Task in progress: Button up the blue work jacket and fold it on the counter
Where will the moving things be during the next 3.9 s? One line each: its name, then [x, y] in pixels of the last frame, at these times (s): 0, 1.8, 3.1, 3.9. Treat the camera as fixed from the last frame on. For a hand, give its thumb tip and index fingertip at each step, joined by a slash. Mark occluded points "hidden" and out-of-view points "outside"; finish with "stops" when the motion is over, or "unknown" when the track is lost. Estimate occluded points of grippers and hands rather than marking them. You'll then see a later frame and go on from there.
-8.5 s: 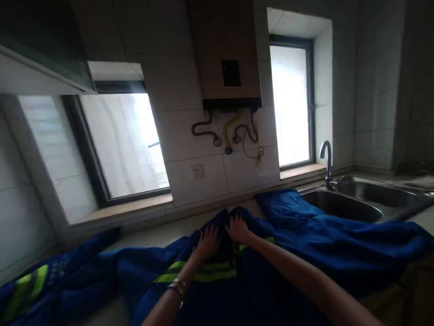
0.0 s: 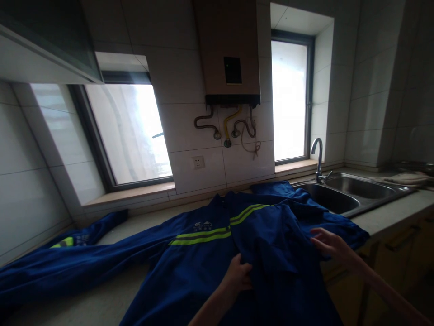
blue work jacket with reflective stripes: [237, 263] [232, 255] [228, 248] [228, 249]
left hand: [253, 267]/[251, 256] [224, 219]/[224, 212] [218, 214]/[218, 211] [210, 213]/[213, 212]

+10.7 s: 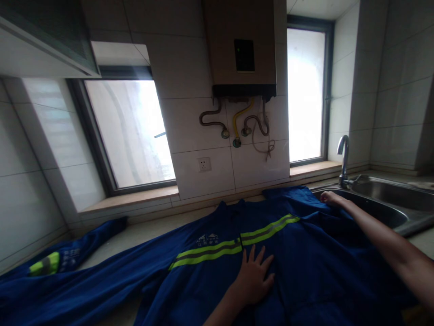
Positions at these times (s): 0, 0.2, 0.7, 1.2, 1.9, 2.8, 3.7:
blue work jacket with reflective stripes: [248, 273] [248, 274] [249, 274] [248, 275] [248, 277] [254, 296] [248, 290]
right hand: [324, 202]/[324, 203] [324, 197]/[330, 200] [323, 194]/[326, 192] [332, 221]/[324, 217] [341, 223]/[335, 218] outside [245, 236]/[248, 225]

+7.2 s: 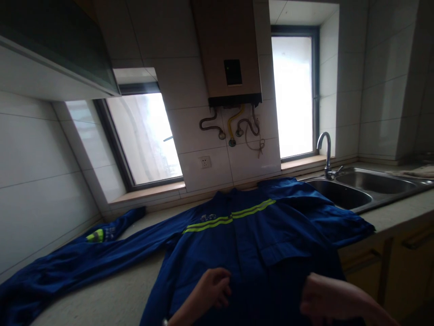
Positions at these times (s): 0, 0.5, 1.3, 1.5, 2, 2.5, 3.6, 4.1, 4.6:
left hand: [234, 281]/[231, 277] [247, 269]/[237, 257] [256, 272]/[257, 283] [268, 286]/[262, 292] [258, 275]/[251, 257] [249, 269]/[249, 262] [272, 317]/[274, 319] unknown

